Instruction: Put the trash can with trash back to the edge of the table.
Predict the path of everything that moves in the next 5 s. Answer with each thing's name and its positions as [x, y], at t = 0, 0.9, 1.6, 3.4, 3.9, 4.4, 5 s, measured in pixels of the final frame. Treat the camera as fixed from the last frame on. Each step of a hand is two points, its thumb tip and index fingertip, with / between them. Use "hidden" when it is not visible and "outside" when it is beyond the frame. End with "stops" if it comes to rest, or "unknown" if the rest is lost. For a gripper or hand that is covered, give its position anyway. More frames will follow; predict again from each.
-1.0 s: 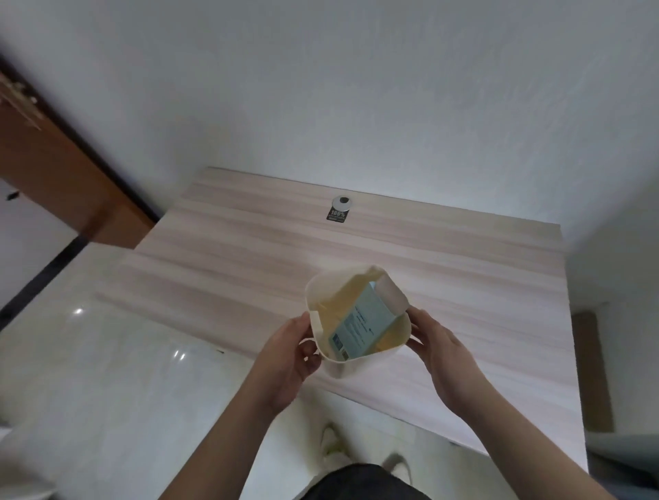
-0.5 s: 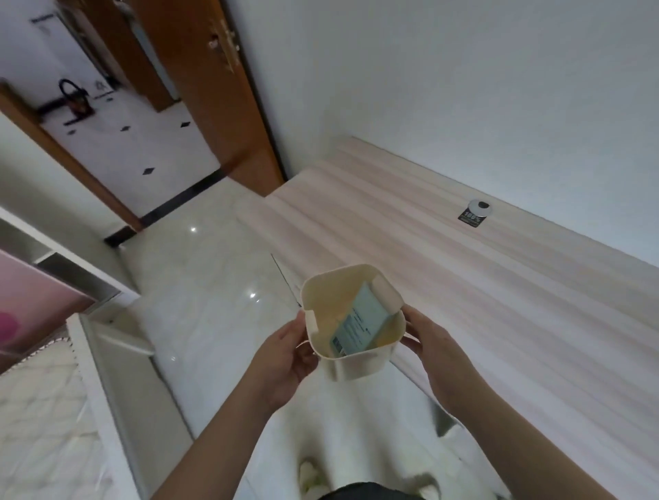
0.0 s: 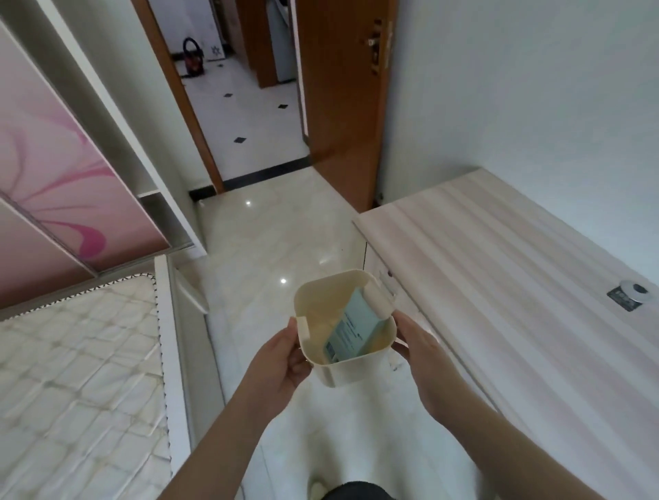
small cream trash can with a light blue carton: [345, 325] [311, 222] [310, 173] [383, 96] [402, 93] [417, 110] [466, 132]
left hand: [297, 317]/[316, 331] [281, 218]/[283, 229] [287, 163]/[291, 178] [363, 97]/[369, 97] [392, 80]/[395, 89] [412, 102]/[422, 106] [447, 131]/[458, 131]
right hand: [398, 315]/[373, 311] [354, 203]/[336, 203] [329, 171]/[327, 157] [377, 97]/[402, 96] [419, 97]/[416, 98] [426, 116]/[423, 106] [473, 138]/[476, 131]

